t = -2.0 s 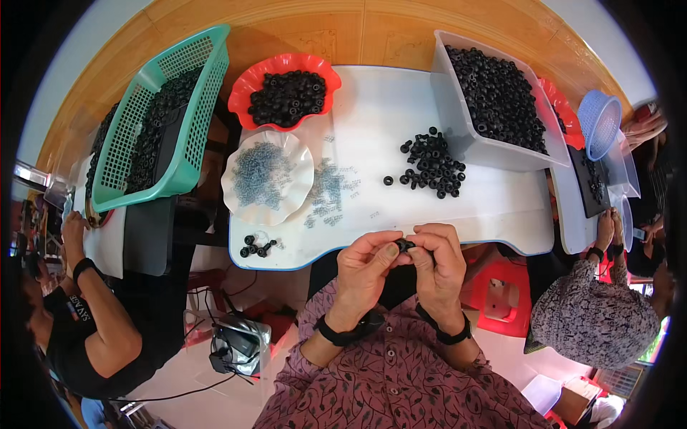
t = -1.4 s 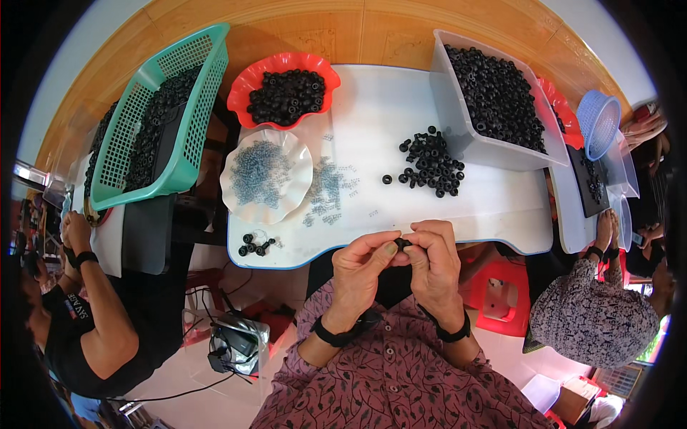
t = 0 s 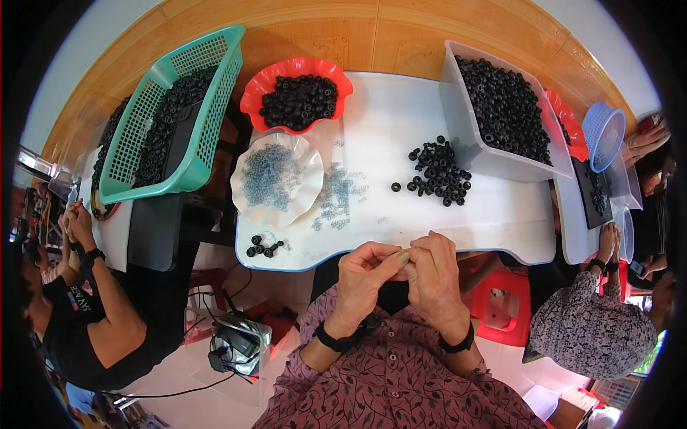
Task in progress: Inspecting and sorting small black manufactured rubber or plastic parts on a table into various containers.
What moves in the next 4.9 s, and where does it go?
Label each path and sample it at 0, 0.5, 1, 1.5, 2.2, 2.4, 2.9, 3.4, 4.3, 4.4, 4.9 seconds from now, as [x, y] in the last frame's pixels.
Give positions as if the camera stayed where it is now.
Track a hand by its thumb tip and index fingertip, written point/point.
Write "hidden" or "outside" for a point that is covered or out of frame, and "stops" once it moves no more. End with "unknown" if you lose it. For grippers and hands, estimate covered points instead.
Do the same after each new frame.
black ring-shaped part: hidden hidden [391, 249] [391, 249] [395, 246] [392, 245] [379, 242] [372, 238] [377, 239] stops
small black insert: hidden hidden hidden hidden [409, 243] [409, 241] [410, 233] [410, 217] [407, 212] stops
left hand: [399, 255]/[399, 250] [398, 256]/[404, 251] [382, 249]/[397, 239] [382, 246]/[397, 239] [386, 244]/[399, 236] [383, 244]/[395, 236] [370, 239]/[382, 232] [365, 235]/[375, 227] [367, 239]/[377, 229] [369, 241]/[378, 231] [378, 247]/[384, 236]
right hand: [406, 264]/[411, 252] [409, 267]/[412, 257] [408, 260]/[409, 244] [378, 266]/[395, 228] [414, 243]/[406, 236] [417, 242]/[407, 233] [419, 235]/[410, 228] [417, 220]/[418, 213] [394, 247]/[393, 239] stops

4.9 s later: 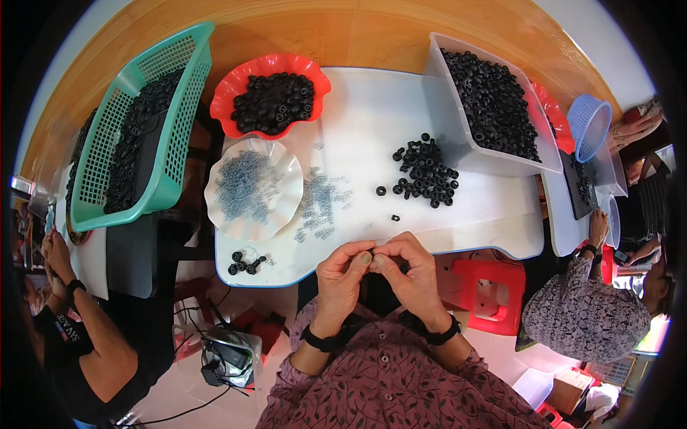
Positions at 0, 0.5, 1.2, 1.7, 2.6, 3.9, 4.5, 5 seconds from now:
black ring-shaped part: [366, 250] [366, 250] [368, 249] [369, 249] [370, 247] [386, 256] stops
right hand: [379, 257]/[379, 251] [436, 221]/[438, 210] [422, 204]/[422, 182] [419, 182]/[415, 174] [412, 172]/[410, 172] [403, 258]/[398, 244] stops

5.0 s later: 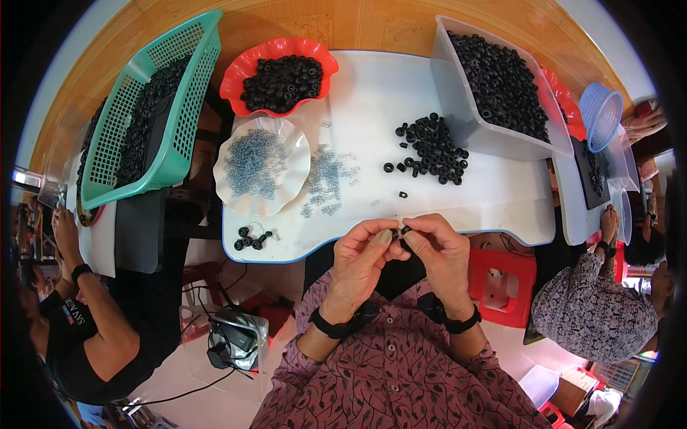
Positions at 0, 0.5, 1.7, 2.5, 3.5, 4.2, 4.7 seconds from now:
right hand: [410, 236]/[407, 222] [408, 238]/[408, 224] [405, 238]/[405, 224] [404, 239]/[403, 228] [403, 242]/[403, 234] [401, 247]/[402, 236] [399, 240]/[399, 232]

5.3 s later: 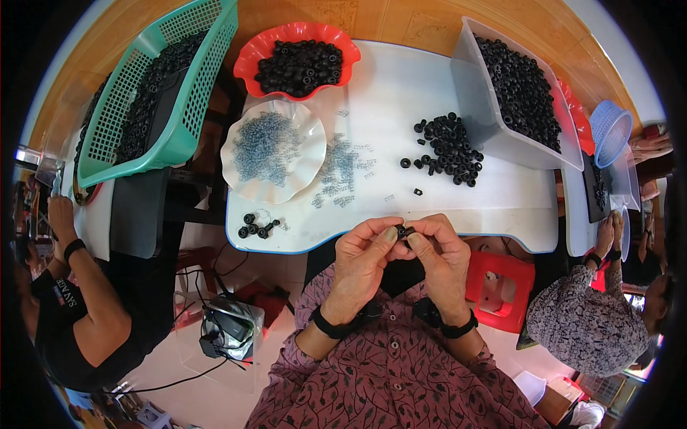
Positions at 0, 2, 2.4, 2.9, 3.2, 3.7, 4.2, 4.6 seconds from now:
black ring-shaped part: [400, 231] [396, 232] hidden hidden hidden hidden hidden [385, 235]
left hand: [389, 230]/[400, 219] [389, 233]/[393, 220] [389, 233]/[390, 220] [393, 235]/[388, 223] [390, 235]/[386, 222] [388, 238]/[394, 224] [388, 243]/[392, 229] [376, 236]/[391, 224]
right hand: [414, 237]/[409, 228] [402, 238]/[406, 229] [399, 235]/[402, 228] [399, 240]/[399, 231] [400, 242]/[397, 229] [373, 249]/[393, 210] [368, 243]/[381, 218] [365, 260]/[393, 211]

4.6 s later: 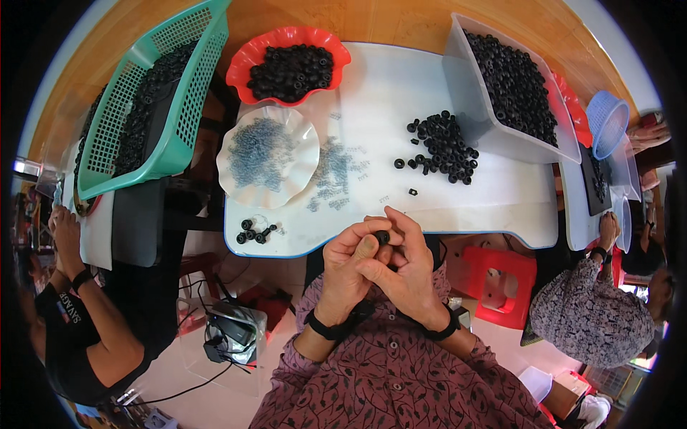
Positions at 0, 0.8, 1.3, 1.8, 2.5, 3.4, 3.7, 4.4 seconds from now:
black ring-shaped part: [381, 237] [382, 223] [382, 216] hidden hidden hidden hidden hidden
left hand: [371, 238]/[387, 226] [378, 238]/[391, 231] [373, 210]/[385, 209] [297, 85]/[309, 83] [338, 197]/[342, 188] [343, 207]/[342, 197] [354, 209]/[351, 199] [355, 209]/[353, 201]
right hand: [362, 262]/[389, 213] [396, 249]/[397, 237] [420, 225]/[424, 212] [429, 201]/[431, 194] [434, 204]/[434, 197] [425, 209]/[425, 195] stops

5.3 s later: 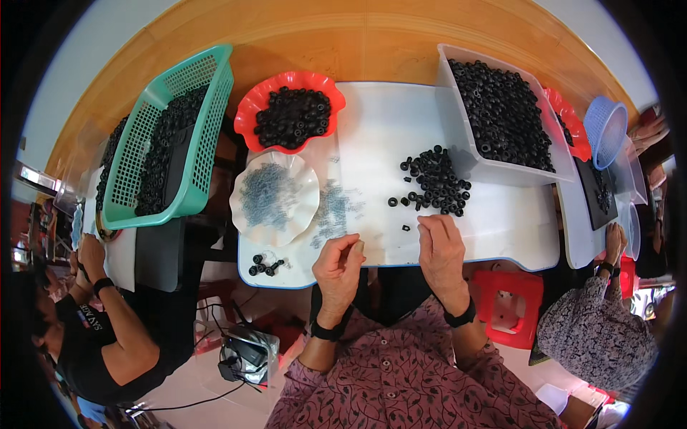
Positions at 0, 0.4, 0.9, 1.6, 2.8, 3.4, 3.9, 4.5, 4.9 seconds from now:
black ring-shaped part: [393, 202] [393, 202] [387, 215] [388, 215] [383, 224] [388, 252] [393, 257] [395, 264] [390, 265]
left hand: [357, 246]/[355, 237] [361, 246]/[358, 238] [360, 246]/[357, 238] [364, 243]/[363, 236] [382, 229]/[384, 216] [382, 253]/[387, 241] [383, 259]/[391, 248] [387, 266]/[394, 254] [380, 264]/[389, 256]
right hand: [426, 230]/[424, 220] [403, 212]/[399, 197] [394, 226]/[392, 213] [404, 247]/[404, 238] [423, 245]/[422, 239] [414, 256]/[413, 248] [404, 265]/[403, 256] [401, 268]/[402, 261] [400, 266]/[398, 262]

